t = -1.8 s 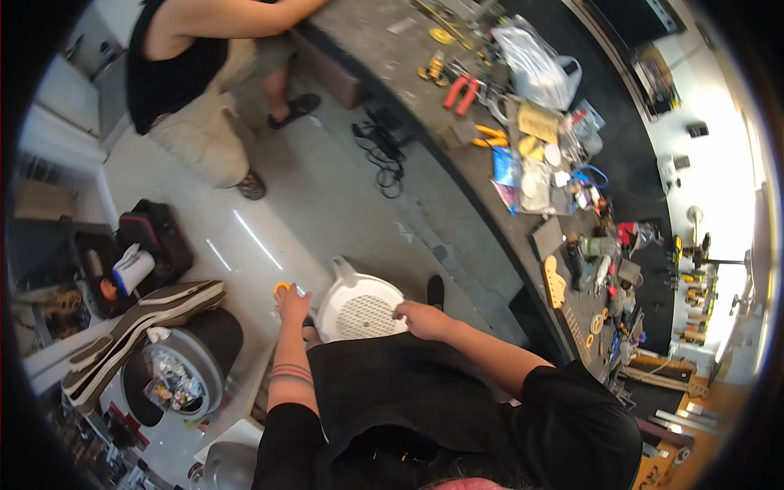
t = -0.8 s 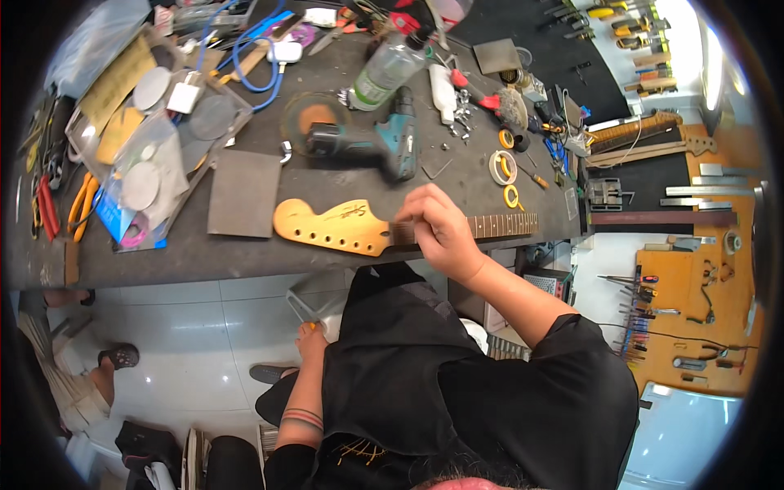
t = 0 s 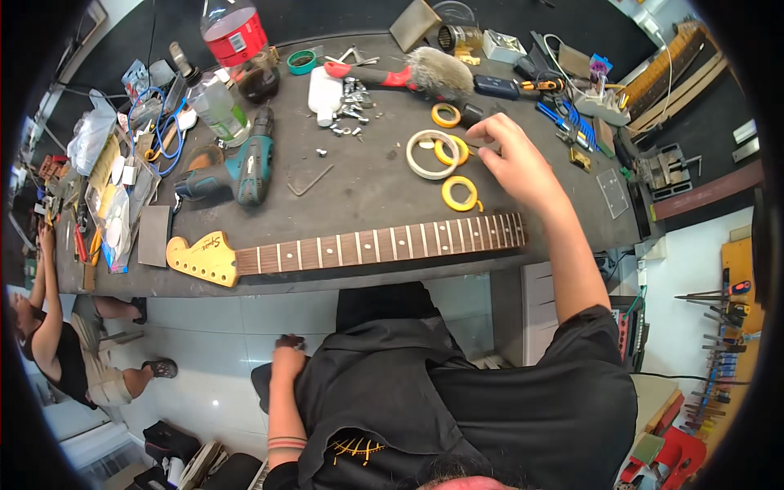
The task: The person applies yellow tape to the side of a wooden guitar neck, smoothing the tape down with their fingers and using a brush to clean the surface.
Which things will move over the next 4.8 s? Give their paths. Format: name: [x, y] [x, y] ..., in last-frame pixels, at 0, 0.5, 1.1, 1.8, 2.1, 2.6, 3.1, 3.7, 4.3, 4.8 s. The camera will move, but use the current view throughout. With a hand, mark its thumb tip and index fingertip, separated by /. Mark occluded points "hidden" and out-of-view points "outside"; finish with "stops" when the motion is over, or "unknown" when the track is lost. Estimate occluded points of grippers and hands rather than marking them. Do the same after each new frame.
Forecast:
wide yellow tape roll: [256, 336] [180, 280] [354, 228] [300, 333] [306, 334] [321, 306] [355, 322] [368, 326] [385, 388] [408, 312]
small orange-yellow tape roll: [446, 115] [439, 112] [401, 212] [319, 339] [338, 339] [522, 169] [526, 179] stops
left hand: [300, 343]/[299, 338] [192, 298]/[167, 276] [380, 240]/[373, 204] [313, 341]/[304, 331] [330, 342]/[314, 333] [329, 301]/[313, 280] [372, 337]/[352, 317] [329, 271]/[328, 240] [435, 264]/[451, 234] [390, 338]/[390, 325]
right hand: [479, 153]/[471, 136] [444, 123]/[441, 115] [427, 219]/[417, 211] [328, 338]/[329, 332] [349, 342]/[351, 338] [522, 178]/[525, 172] [371, 342]/[373, 310] [371, 321]/[357, 303] [396, 373]/[370, 379] [417, 306]/[397, 280]

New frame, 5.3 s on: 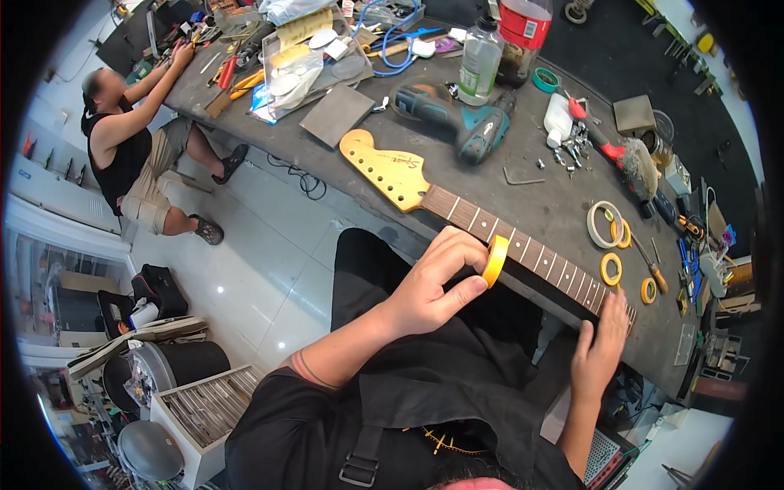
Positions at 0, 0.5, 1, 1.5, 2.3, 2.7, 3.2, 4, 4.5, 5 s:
wide yellow tape roll: [495, 261] [525, 224] [548, 187] stops
red-handled brush: [622, 157] [622, 157] [622, 157] [622, 157] [622, 157] [622, 157] [602, 142] [612, 276] [610, 300] [632, 311]
grey square sanding pad: [337, 115] [337, 115] [337, 115] [337, 115] [368, 90] [363, 61] [356, 56] [348, 50] stops
left hand: [485, 284]/[482, 271] [515, 250]/[513, 235] [365, 131]/[353, 106] [361, 149]/[327, 113] [359, 102]/[347, 91] [354, 71]/[354, 62] [424, 70]/[429, 33] [601, 268]/[629, 261] [590, 284]/[622, 294] [615, 298]/[639, 302]
right hand: [588, 326]/[614, 294] [601, 324]/[625, 295] [600, 320]/[625, 292] [597, 321]/[619, 288] [568, 304]/[584, 269] [572, 303]/[589, 265] [619, 168]/[635, 141] [604, 341]/[667, 312] [606, 333]/[660, 298] [620, 339]/[664, 296]

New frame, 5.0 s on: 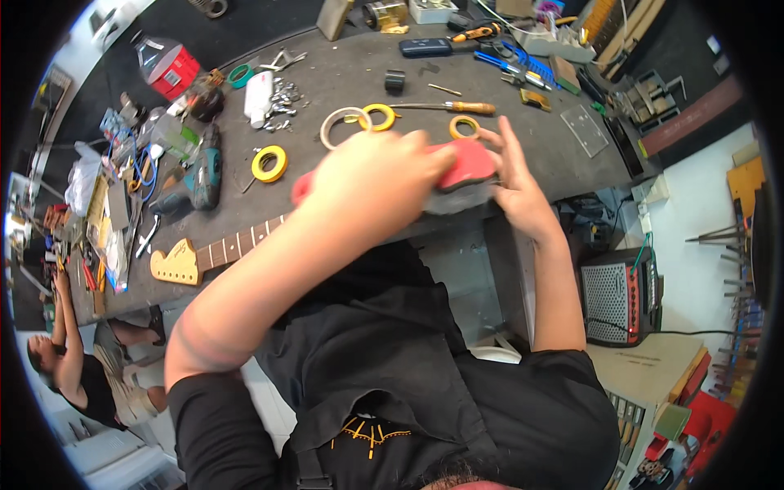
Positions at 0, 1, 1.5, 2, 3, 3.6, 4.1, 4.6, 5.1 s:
wooden guitar neck: [267, 232] [267, 232] [267, 232] [267, 232] [268, 233] [274, 217] [265, 221] [248, 227] [263, 219]
red-handled brush: [447, 169] [269, 229] [156, 287] [534, 155] [557, 143] [555, 115] [546, 125] stops
left hand: [405, 180]/[442, 156] [231, 261]/[250, 221] [146, 324]/[137, 281] [478, 304]/[505, 242] [264, 250]/[255, 230] [242, 241]/[235, 215] [266, 231]/[257, 208] [324, 220]/[337, 190] [340, 219]/[341, 199]
right hand: [488, 195]/[498, 115] [467, 176]/[461, 158] [472, 176]/[462, 159] [515, 177]/[528, 135] [558, 160]/[576, 122] [552, 134]/[568, 122] [500, 143]/[496, 109] [398, 195]/[393, 162] [392, 205]/[392, 169]

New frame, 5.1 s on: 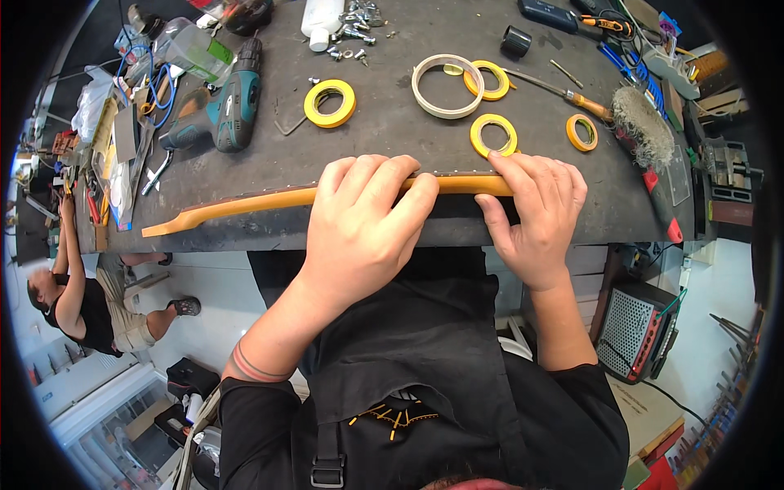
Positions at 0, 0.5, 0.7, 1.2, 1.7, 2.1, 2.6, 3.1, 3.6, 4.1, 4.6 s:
wooden guitar neck: [312, 196] [410, 189] [413, 188] [364, 179] [306, 186] [282, 172] [241, 197] [239, 206] [251, 205] [262, 201] [261, 203]
wide yellow tape roll: [330, 103] [330, 103] [330, 103] [330, 103] [330, 103] [320, 100] [190, 203] [188, 202] [192, 209] stops
left hand: [412, 201]/[424, 181] [407, 205]/[421, 183] [398, 200]/[404, 184] [349, 191]/[333, 160] [200, 192]/[190, 184] [185, 193]/[187, 176] [190, 192]/[192, 166] [184, 207]/[183, 180] [206, 216]/[197, 203] [233, 220]/[209, 210] [217, 219]/[207, 205]
right hand: [478, 195]/[493, 154] [477, 198]/[492, 158] [480, 198]/[491, 158] [437, 186]/[435, 170] [429, 162]/[437, 153] [338, 116]/[341, 91] [217, 215]/[207, 196] [217, 216]/[204, 198] [215, 194]/[205, 176] [206, 195]/[205, 177] [213, 197]/[201, 180]

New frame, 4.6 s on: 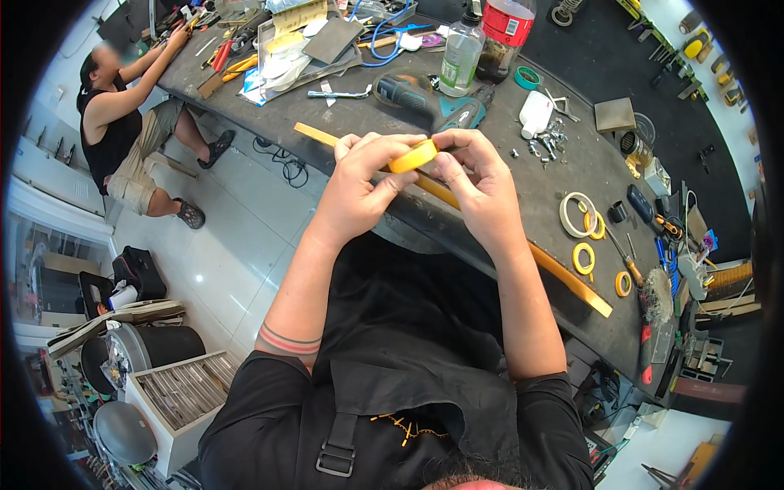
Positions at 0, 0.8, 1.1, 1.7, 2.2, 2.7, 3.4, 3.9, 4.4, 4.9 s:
wooden guitar neck: [446, 195] [428, 185] [427, 185] [432, 187] [431, 189] stops
wide yellow tape roll: [413, 156] [407, 154] [405, 155] [408, 158] [407, 162] [407, 165] [410, 167] [408, 168] [406, 170] [402, 174]
left hand: [412, 176]/[414, 160] [398, 135]/[408, 132] [400, 136]/[407, 135] [403, 139]/[408, 140] [401, 143]/[404, 143] [402, 145]/[405, 146] [409, 151]/[415, 151] [408, 152]/[413, 151] [401, 152]/[410, 152] [400, 153]/[409, 154]
right hand: [431, 161]/[431, 143] [421, 165]/[427, 157] [423, 164]/[423, 143] [427, 163]/[427, 144] [428, 164]/[431, 153] [427, 166]/[432, 157] [432, 169]/[435, 163] [430, 171]/[434, 157] [423, 175]/[428, 161] [422, 179]/[425, 165]

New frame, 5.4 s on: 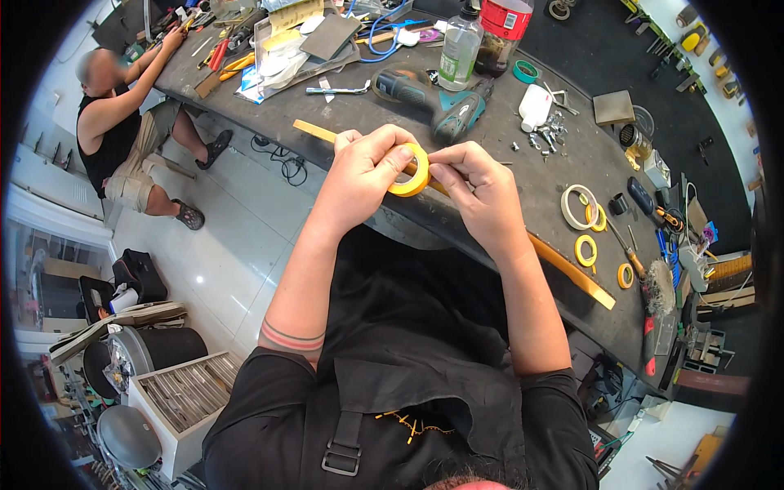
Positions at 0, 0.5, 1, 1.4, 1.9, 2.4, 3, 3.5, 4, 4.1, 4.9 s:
wooden guitar neck: [439, 187] [426, 191] [429, 188] [425, 191] [432, 187] [428, 181] [444, 189] [422, 179] [441, 197] [442, 197] [534, 245]
wide yellow tape roll: [407, 169] [401, 172] [403, 171] [399, 171] [402, 170] [402, 165] [406, 145] [427, 157] [423, 171] [423, 170] [417, 179]
left hand: [407, 151]/[412, 153] [404, 153]/[410, 156] [403, 149]/[406, 155] [402, 149]/[401, 156] [404, 146]/[403, 157] [398, 142]/[403, 152] [375, 126]/[385, 115] [415, 155]/[390, 148] [395, 146]/[394, 156] [393, 145]/[392, 156] [393, 155]/[386, 165]
right hand: [430, 168]/[431, 160] [428, 169]/[435, 164] [428, 173]/[431, 158] [422, 178]/[425, 166] [428, 174]/[432, 160] [434, 169]/[440, 165] [400, 172]/[418, 148] [426, 162]/[432, 145] [417, 175]/[430, 161] [408, 183]/[426, 168] [406, 193]/[429, 179]

